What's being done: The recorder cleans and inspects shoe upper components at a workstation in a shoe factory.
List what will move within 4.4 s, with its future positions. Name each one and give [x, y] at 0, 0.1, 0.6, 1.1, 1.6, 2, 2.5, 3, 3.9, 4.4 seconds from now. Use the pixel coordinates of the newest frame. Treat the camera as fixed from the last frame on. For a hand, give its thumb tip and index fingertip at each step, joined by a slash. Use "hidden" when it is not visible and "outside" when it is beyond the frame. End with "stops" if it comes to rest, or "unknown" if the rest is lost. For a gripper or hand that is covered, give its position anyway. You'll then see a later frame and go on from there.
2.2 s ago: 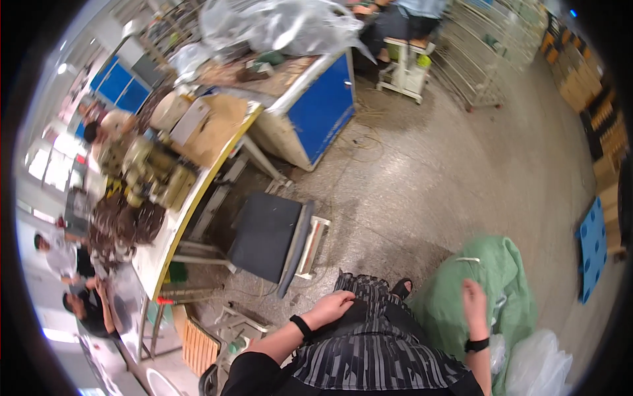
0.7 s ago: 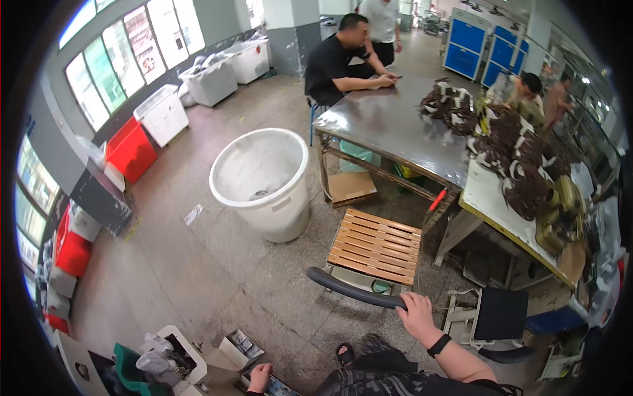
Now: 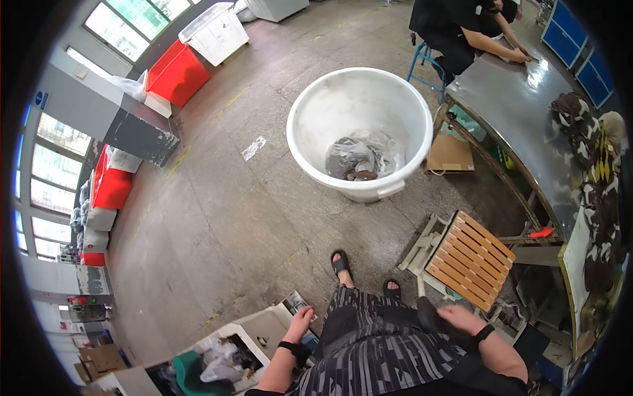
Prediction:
large white plastic tub: [359, 134] [359, 134] [355, 127] [347, 121] [350, 125] [352, 128] [359, 134] [334, 143] [343, 127] [343, 127]
small stack of brown shoe uppers with grey lining: [364, 175] [364, 175] [364, 175] [354, 177] [358, 176] [361, 167] [343, 145] [358, 58] [550, 91] [553, 179]
large clear plastic bag: [354, 156] [354, 156] [354, 156] [354, 156] [354, 156] [351, 154] [348, 133] [317, 97] [473, 70] [525, 83]
large pile of brown and white shoe uppers: hidden hidden hidden hidden hidden hidden hidden hidden [473, 64] [527, 76]
left hand: [311, 310]/[313, 308] [299, 288]/[301, 285] [297, 159]/[287, 155] [301, 158]/[287, 153] unknown
right hand: [441, 313]/[439, 314] [440, 288]/[441, 285] [381, 181]/[382, 178] [360, 189]/[353, 172] [363, 174]/[362, 172] [358, 166]/[359, 166] [357, 148]/[360, 150] [374, 58]/[375, 63] [564, 118]/[559, 113] [555, 194]/[554, 199]

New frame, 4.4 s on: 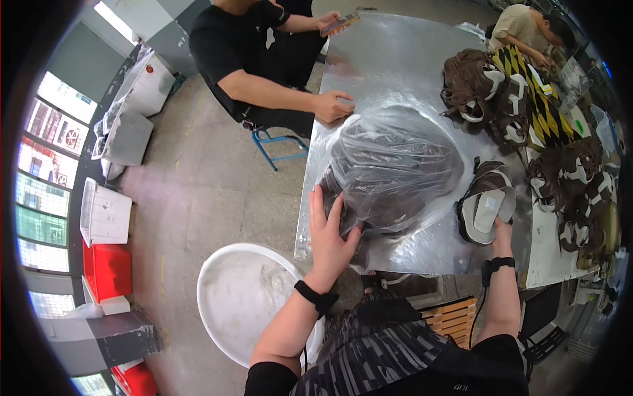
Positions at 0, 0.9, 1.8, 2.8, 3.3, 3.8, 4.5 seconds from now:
large white plastic tub: [252, 302] [267, 301] [264, 304] [261, 296] stops
large clear plastic bag: [394, 170] [359, 200] stops
thin clear plastic bag: [303, 286] [303, 286] [303, 286] [269, 309] [266, 321] [265, 327] [278, 320]
left hand: [357, 225]/[343, 196] [276, 359]/[268, 357] [279, 359]/[274, 354] [280, 343]/[255, 336] [259, 340]/[267, 338] [265, 353]/[273, 348] [276, 350]/[288, 346]
right hand: [496, 215]/[496, 214] [309, 319]/[310, 316] [278, 298]/[283, 299] [275, 336]/[272, 339] [279, 346]/[272, 333] [274, 362]/[276, 355] [287, 300]/[285, 288]

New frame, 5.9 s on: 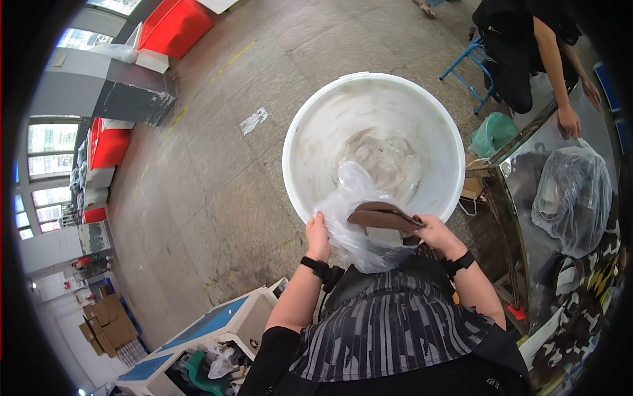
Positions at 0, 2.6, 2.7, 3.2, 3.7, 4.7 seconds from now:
large clear plastic bag: [572, 200] [602, 197] [606, 191] [619, 208] [570, 198] [571, 183]
thin clear plastic bag: [356, 223] [546, 128] [551, 130] [598, 180] [519, 147] [535, 192]
large pile of brown and white shoe uppers: [572, 203] [594, 189] [598, 185] [608, 203] [576, 200] [597, 221]
left hand: [321, 213]/[328, 213] [579, 204]/[575, 194] [583, 202]/[576, 200] [607, 250]/[600, 251] [518, 106]/[527, 121] [550, 187]/[554, 190]
right hand: [407, 231]/[400, 224] [563, 233]/[577, 234] [562, 220]/[582, 228] [597, 237]/[599, 236] [573, 248]/[572, 246] [562, 251]/[563, 244]

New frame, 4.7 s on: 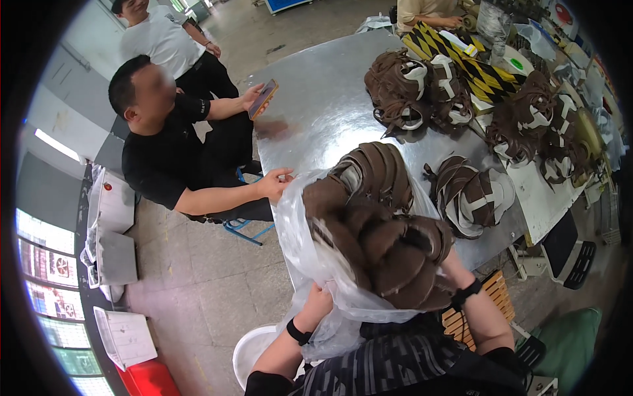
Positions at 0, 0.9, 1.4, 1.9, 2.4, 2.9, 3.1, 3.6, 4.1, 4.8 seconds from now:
large clear plastic bag: [331, 257] [384, 296] [384, 288] [356, 318] [274, 294] [298, 255] [296, 262] [301, 258] stops
thin clear plastic bag: [326, 337] [308, 352] [290, 353] [273, 352] [258, 352] [270, 294] [277, 304] [283, 303] stops
large pile of brown and white shoe uppers: [381, 228] [367, 213] [358, 202] [358, 202] [371, 209] [372, 205] [362, 200] stops
small bundle of laced brown shoe uppers: hidden [342, 107] [342, 107] [342, 107] [342, 107] [342, 107] [342, 107] [346, 104] [345, 75] [338, 160]
left hand: [335, 287]/[340, 275] [318, 331]/[321, 320] [345, 275]/[344, 265] [327, 303]/[324, 294] [282, 294]/[275, 284] [304, 241]/[298, 232] [306, 241]/[299, 232] [309, 231]/[302, 224] [312, 233]/[305, 226] [326, 240]/[320, 232]
right hand: [423, 244]/[418, 231] [456, 280]/[459, 265] [435, 275]/[420, 270] [381, 317]/[368, 309] [460, 236]/[468, 233] [428, 267]/[431, 264] [445, 215]/[441, 220] [351, 100]/[377, 88] [351, 81]/[368, 58] [372, 160]/[350, 136]

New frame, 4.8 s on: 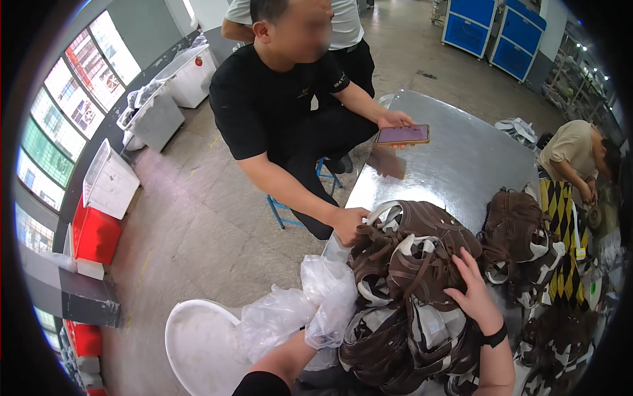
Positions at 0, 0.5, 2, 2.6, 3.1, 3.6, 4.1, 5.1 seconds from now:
large clear plastic bag: [316, 300] [318, 298] [229, 378] outside outside outside hidden hidden
left hand: [349, 304]/[351, 293] [347, 303]/[349, 293] [257, 386]/[260, 375] outside outside outside unknown
right hand: [450, 294]/[456, 260] [465, 351]/[481, 335] outside/[238, 376] outside outside outside unknown

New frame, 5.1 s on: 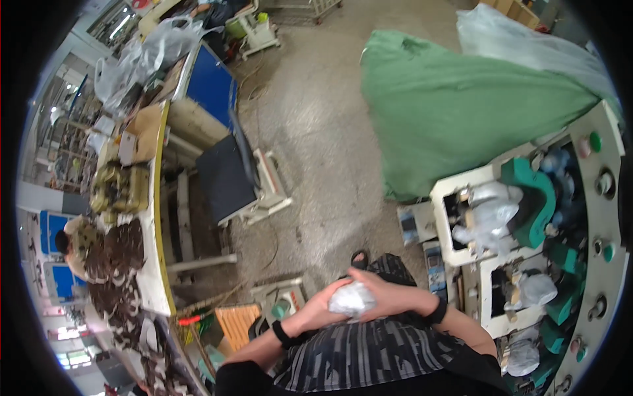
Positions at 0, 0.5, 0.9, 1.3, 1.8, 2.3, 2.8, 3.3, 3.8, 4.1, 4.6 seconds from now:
large clear plastic bag: [351, 299] [353, 38] [435, 107] [438, 135] hidden hidden hidden hidden hidden hidden hidden
left hand: [346, 315]/[346, 278] [306, 199]/[305, 193] [333, 196]/[331, 192] [339, 184]/[335, 185] [333, 175]/[327, 173] [334, 314]/[332, 315] [424, 332]/[418, 331] [416, 375]/[413, 373] outside outside outside
right hand: [362, 317]/[353, 273] [372, 50]/[367, 33] [425, 108]/[426, 105] [420, 146]/[420, 147] [434, 85]/[433, 83] [328, 206]/[322, 207] [258, 300]/[260, 300] [277, 372]/[281, 363] [278, 367]/[281, 363] [281, 365]/[284, 362] [272, 391]/[274, 383]

